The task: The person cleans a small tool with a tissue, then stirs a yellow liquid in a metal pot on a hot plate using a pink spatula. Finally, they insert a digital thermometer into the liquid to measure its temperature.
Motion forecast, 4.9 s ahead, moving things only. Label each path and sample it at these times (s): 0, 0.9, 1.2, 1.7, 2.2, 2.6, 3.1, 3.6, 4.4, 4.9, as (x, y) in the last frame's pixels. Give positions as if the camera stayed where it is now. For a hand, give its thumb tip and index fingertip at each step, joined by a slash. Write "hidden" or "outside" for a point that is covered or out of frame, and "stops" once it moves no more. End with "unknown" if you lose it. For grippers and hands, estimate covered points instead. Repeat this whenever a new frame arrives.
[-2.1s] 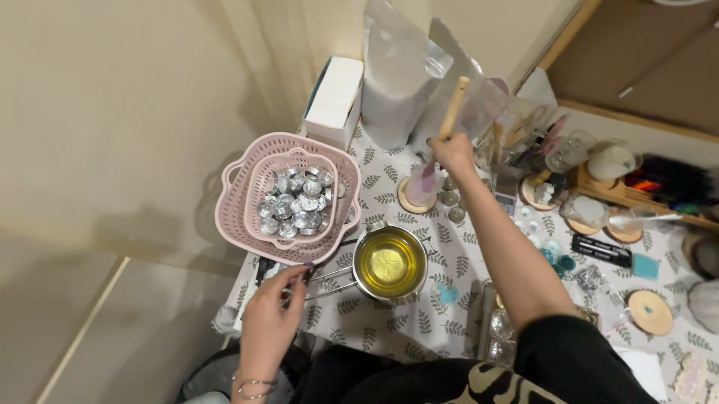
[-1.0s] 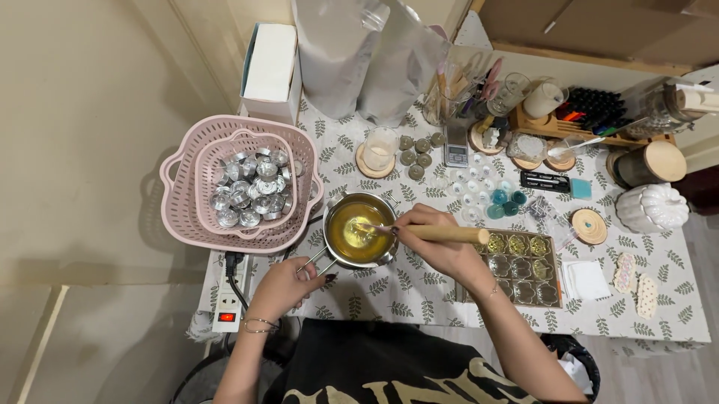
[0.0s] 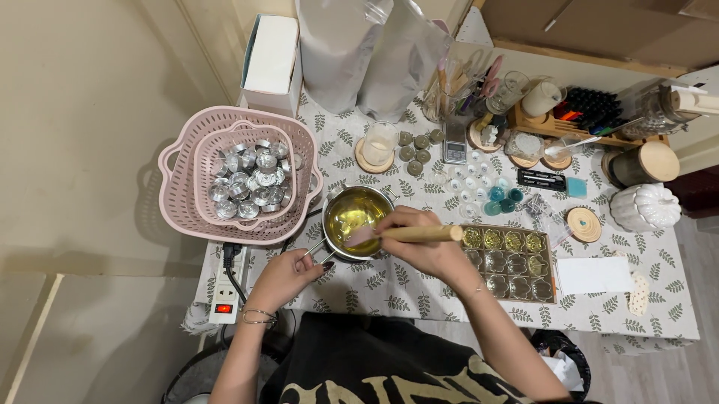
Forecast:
pink spatula with wooden handle: (402, 235) (383, 218) (384, 193) (380, 220) (395, 222) (387, 206) (391, 222) (389, 222) (405, 216) (396, 211)
right hand: (384, 240)/(381, 237) (366, 226)/(367, 227) (366, 199)/(373, 197) (360, 225)/(365, 225) (378, 229)/(384, 233) (368, 210)/(371, 211) (369, 224)/(373, 227) (370, 226)/(373, 227) (384, 223)/(387, 226) (376, 219)/(382, 217)

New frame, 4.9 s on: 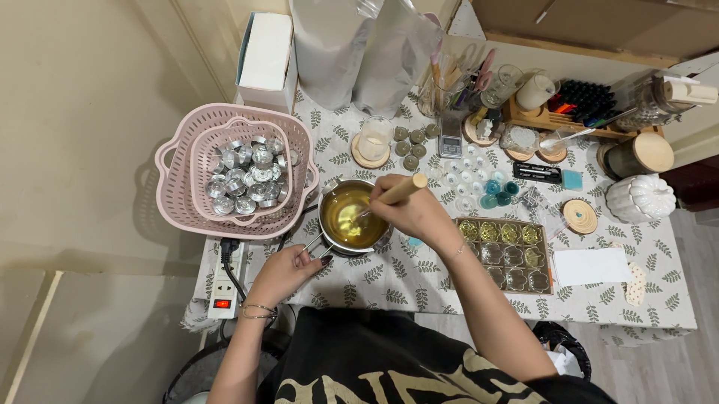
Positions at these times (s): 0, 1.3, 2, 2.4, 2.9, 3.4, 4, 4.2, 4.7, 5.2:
pink spatula with wooden handle: (391, 198) (393, 197) (393, 199) (374, 189) (385, 208) (393, 203) (395, 203) (389, 213) (395, 204) (379, 195)
right hand: (371, 206)/(377, 204) (373, 204)/(379, 208) (373, 206)/(382, 210) (355, 193)/(359, 197) (364, 212)/(366, 218) (375, 208)/(380, 214) (376, 205)/(382, 208) (370, 216)/(376, 221) (374, 207)/(381, 212) (360, 198)/(365, 204)

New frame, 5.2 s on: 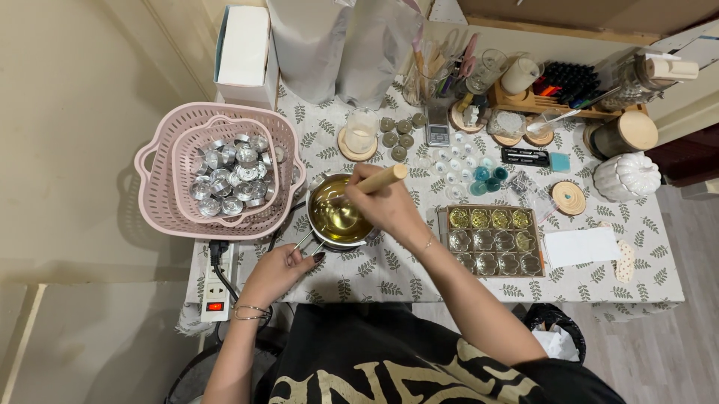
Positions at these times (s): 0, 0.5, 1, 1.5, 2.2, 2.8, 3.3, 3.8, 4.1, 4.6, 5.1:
pink spatula with wooden handle: (368, 185) (365, 204) (386, 191) (359, 196) (357, 196) (355, 202) (378, 204) (384, 199) (371, 202) (385, 207) (385, 197)
right hand: (349, 190)/(355, 196) (346, 208)/(354, 214) (367, 194)/(375, 200) (341, 197)/(348, 199) (343, 199)/(350, 198) (338, 207)/(348, 207) (359, 207)/(367, 213) (365, 203)/(373, 208) (352, 208)/(356, 210) (364, 210)/(370, 216) (367, 202)/(373, 205)

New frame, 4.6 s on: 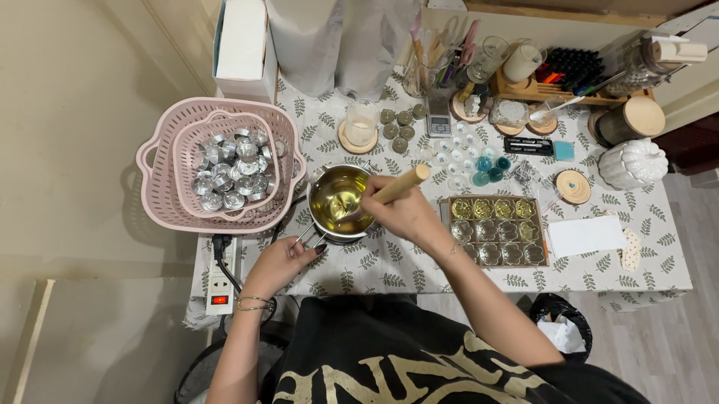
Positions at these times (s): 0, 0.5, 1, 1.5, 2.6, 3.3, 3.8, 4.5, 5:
pink spatula with wooden handle: (385, 195) (385, 185) (371, 184) (369, 185) (375, 194) (373, 189) (398, 182) (457, 184) (455, 188)
left hand: (316, 253)/(300, 264) (315, 253)/(300, 265) (316, 252)/(300, 263) (316, 252)/(300, 263) (317, 254)/(302, 263) (318, 252)/(302, 264) (316, 252)/(303, 264) (298, 226)/(314, 252) (299, 236)/(309, 263)
right hand: (364, 199)/(370, 205) (367, 191)/(373, 194) (353, 188)/(359, 188) (347, 190)/(353, 193) (357, 197)/(363, 205) (355, 195)/(362, 199) (381, 189)/(381, 183) (446, 178)/(440, 175) (451, 179)/(442, 187)

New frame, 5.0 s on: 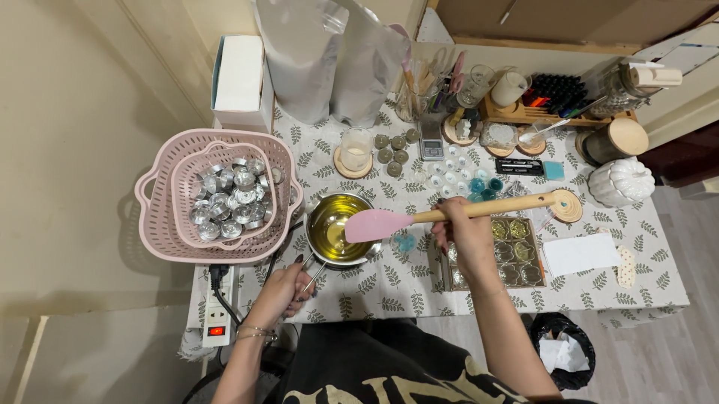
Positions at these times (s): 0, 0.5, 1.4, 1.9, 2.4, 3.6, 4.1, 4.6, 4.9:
pink spatula with wooden handle: (449, 213) (462, 197) (468, 151) (479, 119) (455, 134) (445, 132) (449, 140) (451, 144) (431, 160)
metal pot with wire handle: (342, 230) (341, 210) (338, 176) (320, 121) (315, 112) (319, 126) (319, 147) (333, 205) (337, 225)
left hand: (299, 264)/(309, 291) (299, 254)/(314, 284) (310, 226)/(333, 249) (293, 173)/(314, 194) (291, 158)/(311, 179) (300, 169)/(320, 189) (299, 195)/(320, 214) (300, 249)/(318, 275) (302, 268)/(317, 294)
right hand: (445, 205)/(437, 212) (462, 187)/(453, 195) (468, 147)/(457, 151) (482, 120)/(475, 124) (458, 139)/(448, 143) (441, 137)/(434, 140) (449, 143)/(441, 147) (448, 145)/(441, 147) (422, 164)/(417, 165)

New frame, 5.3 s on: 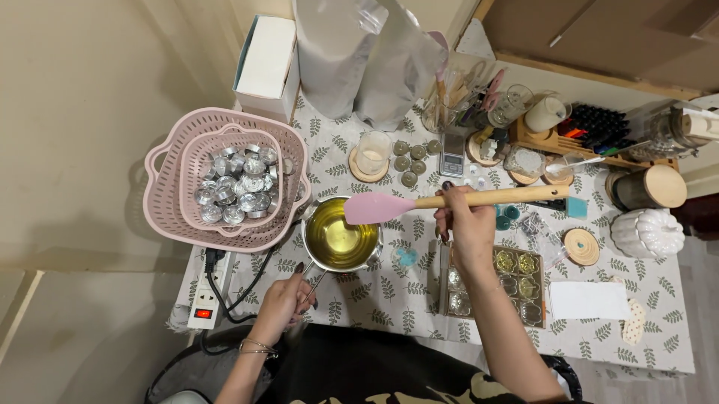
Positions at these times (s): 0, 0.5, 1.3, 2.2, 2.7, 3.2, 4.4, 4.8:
pink spatula with wooden handle: (453, 201) (458, 194) (403, 113) (395, 93) stops
white digital probe thermometer: (574, 21) (574, 21) (574, 21) (574, 21) (574, 21) outside outside (550, 83)
left hand: (298, 271)/(309, 301) (298, 266)/(317, 290) (262, 209)/(272, 202) (268, 221)/(268, 211) (430, 138)/(434, 140) (482, 98)/(480, 100) (466, 116)/(462, 121) (481, 133)/(478, 125)
right hand: (449, 191)/(440, 198) (471, 180)/(460, 190) (390, 105)/(398, 118) (404, 110)/(411, 109) outside outside outside (590, 64)/(583, 36)

